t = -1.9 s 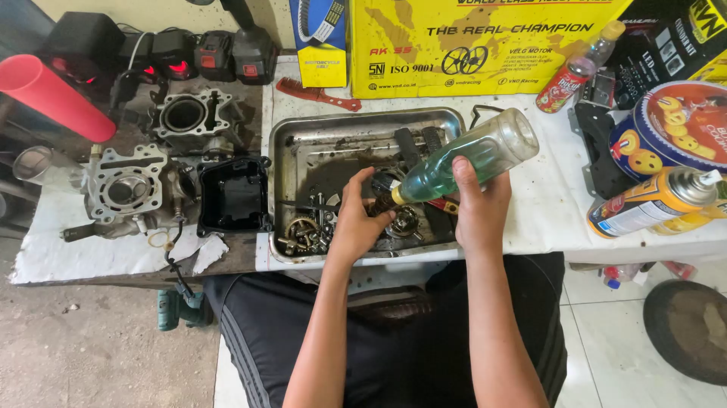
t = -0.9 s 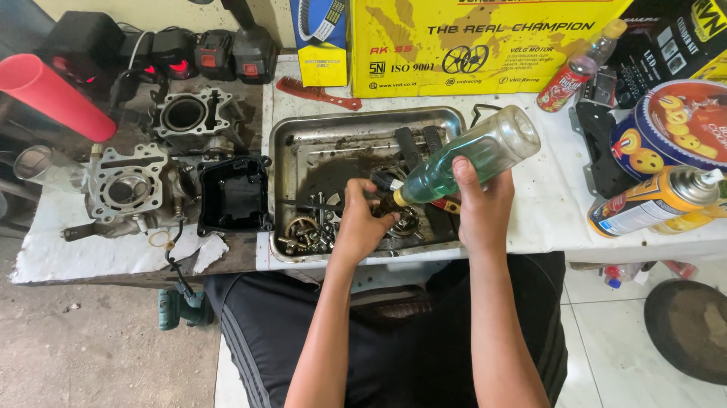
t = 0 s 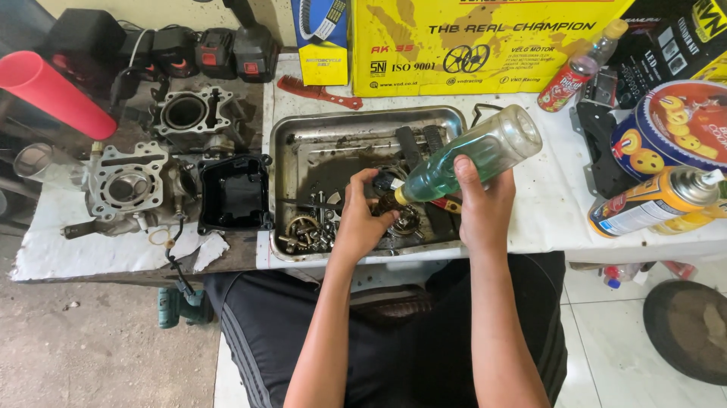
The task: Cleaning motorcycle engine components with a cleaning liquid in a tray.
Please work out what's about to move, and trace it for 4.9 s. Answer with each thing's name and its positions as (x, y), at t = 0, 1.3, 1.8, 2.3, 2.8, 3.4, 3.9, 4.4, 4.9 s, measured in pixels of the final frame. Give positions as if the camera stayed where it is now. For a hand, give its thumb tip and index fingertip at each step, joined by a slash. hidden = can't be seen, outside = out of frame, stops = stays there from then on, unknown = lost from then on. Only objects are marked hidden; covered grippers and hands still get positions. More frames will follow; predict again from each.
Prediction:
clear plastic bottle of green liquid with yellow cap: (471, 155) (470, 156) (457, 158) (456, 158) (457, 158) (469, 154) stops
left hand: (398, 215)/(376, 173) (390, 205)/(380, 183) (364, 188)/(376, 186) (367, 190)/(368, 189) (357, 183)/(356, 190) (354, 185)/(362, 199) (353, 191)/(359, 201) (357, 188)/(360, 200) (370, 184)/(370, 196)
right hand: (448, 163)/(475, 141) (447, 163)/(473, 143) (427, 171)/(454, 145) (428, 170)/(452, 145) (428, 170)/(447, 144) (445, 163)/(470, 139) stops

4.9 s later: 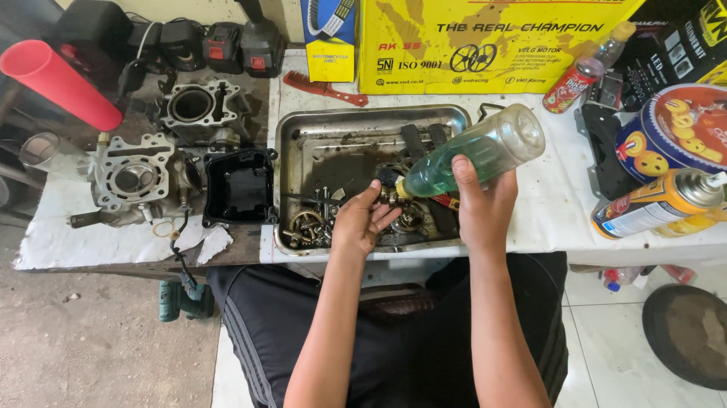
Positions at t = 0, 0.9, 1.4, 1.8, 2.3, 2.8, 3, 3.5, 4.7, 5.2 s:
clear plastic bottle of green liquid with yellow cap: (473, 154) (485, 152) (488, 153) (488, 153) (488, 154) (486, 155) (491, 163) stops
metal camshaft: (386, 195) (384, 195) (384, 194) (383, 193) (386, 194) (385, 193) (374, 189) (375, 172) (241, 187) hidden
left hand: (374, 181)/(375, 193) (360, 185)/(365, 193) (359, 185)/(362, 194) (359, 185)/(363, 196) (363, 185)/(371, 198) (361, 181)/(354, 188) (365, 180)/(351, 171) (389, 180)/(377, 154) (244, 168)/(230, 163) (262, 186)/(246, 179)
right hand: (449, 159)/(478, 136) (459, 157)/(489, 136) (465, 157)/(493, 138) (468, 156)/(495, 138) (479, 153)/(504, 137) (491, 144)/(502, 139) (510, 142)/(501, 150) (514, 145)/(506, 151) (513, 143)/(505, 154) (512, 146)/(505, 158)

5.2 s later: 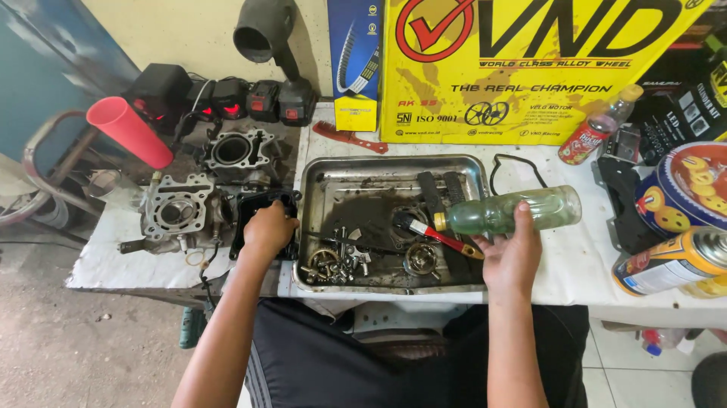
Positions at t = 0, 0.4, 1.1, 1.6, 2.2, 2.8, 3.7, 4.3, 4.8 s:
clear plastic bottle of green liquid with yellow cap: (509, 213) (506, 211) (472, 215) (468, 215) (474, 214) stops
handful of small silver bolts and pins: (358, 261) (358, 261) hidden hidden (349, 249) hidden hidden hidden (337, 247)
left hand: (292, 223)/(278, 217) (303, 224)/(284, 213) (362, 281)/(355, 257) (357, 273)/(353, 259) (345, 233)/(350, 233) (365, 264)/(375, 262) (352, 256)/(353, 258) (351, 275)/(353, 278) (338, 234)/(346, 236)
right hand: (525, 195)/(521, 205) (522, 194)/(517, 204) (483, 195)/(481, 204) (481, 195)/(480, 206) (486, 196)/(483, 206) stops

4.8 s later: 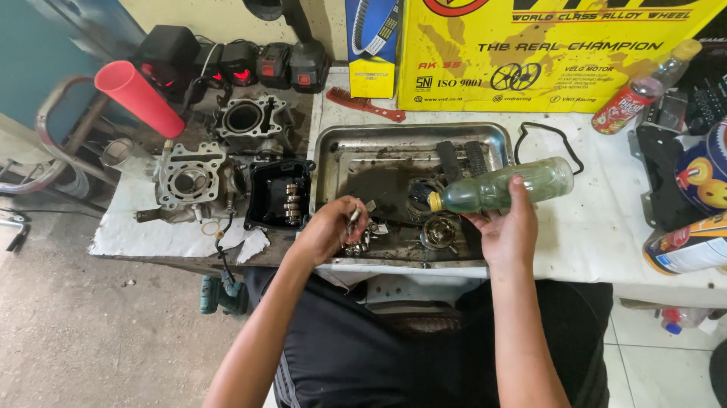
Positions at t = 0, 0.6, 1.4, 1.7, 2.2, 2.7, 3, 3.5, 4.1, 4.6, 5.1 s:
handful of small silver bolts and pins: (353, 220) (357, 223) (362, 227) (389, 215) (410, 209) (410, 211) (415, 215) (421, 213) (409, 219) (399, 225) (407, 215)
left hand: (354, 206)/(363, 208) (370, 239)/(358, 229) (362, 214)/(376, 217) (389, 195)/(399, 188) (396, 183)/(416, 184) (397, 186)/(417, 187) (411, 192)/(424, 193) (422, 210)/(428, 198) (425, 251)/(416, 244) (403, 218)/(404, 217) (390, 192)/(405, 193)
right hand: (518, 168)/(513, 178) (517, 171)/(503, 182) (520, 172)/(499, 187) (519, 171)/(505, 181) (514, 167)/(522, 169) (493, 172)/(524, 163) (477, 176)/(507, 159) (487, 173)/(515, 158) (508, 166)/(522, 168) (514, 166)/(525, 167) (515, 165)/(529, 162)

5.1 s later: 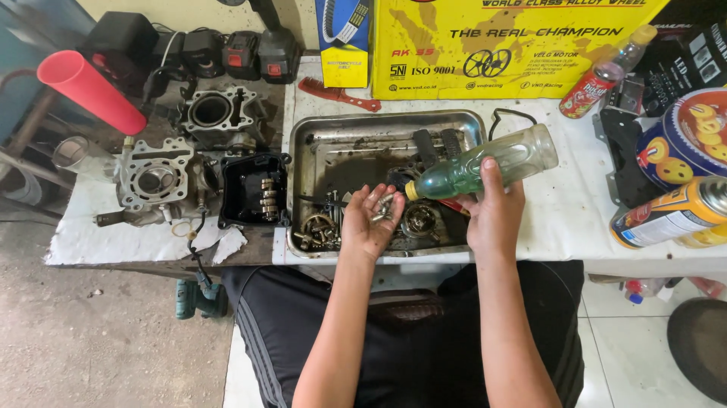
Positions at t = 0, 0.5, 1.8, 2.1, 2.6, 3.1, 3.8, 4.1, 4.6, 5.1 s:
clear plastic bottle of green liquid with yellow cap: (483, 165) (478, 166) (469, 166) (469, 167) (470, 167) (458, 171) (459, 171) (461, 170) (459, 171) (455, 172)
left hand: (365, 185)/(380, 186) (376, 190)/(386, 179) (358, 181)/(387, 185) (366, 183)/(387, 187) (368, 191)/(386, 192) (368, 189)/(387, 189) (385, 199)/(389, 190) (369, 192)/(391, 195) (368, 194)/(383, 188) (380, 193)/(393, 184)
right hand: (487, 153)/(500, 150) (473, 158)/(494, 148) (448, 168)/(472, 153) (449, 168)/(472, 155) (445, 171)/(470, 153) (434, 180)/(457, 160) (437, 178)/(457, 161) (439, 178)/(459, 158) (436, 181)/(454, 161) (434, 183)/(454, 161)

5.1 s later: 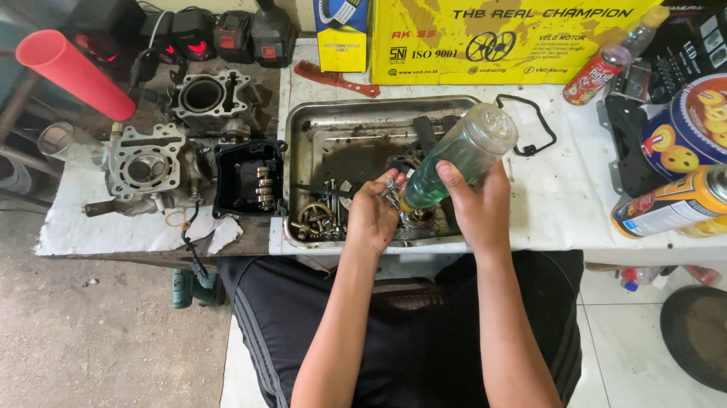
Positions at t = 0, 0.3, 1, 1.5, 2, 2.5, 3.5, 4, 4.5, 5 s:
left hand: (380, 178)/(393, 169) (374, 173)/(394, 169) (374, 170)/(394, 170) (381, 170)/(400, 170) (382, 174)/(400, 169) (394, 194)/(393, 169) (373, 175)/(388, 178) (380, 177)/(400, 173) (369, 169)/(404, 173) (357, 166)/(401, 170)

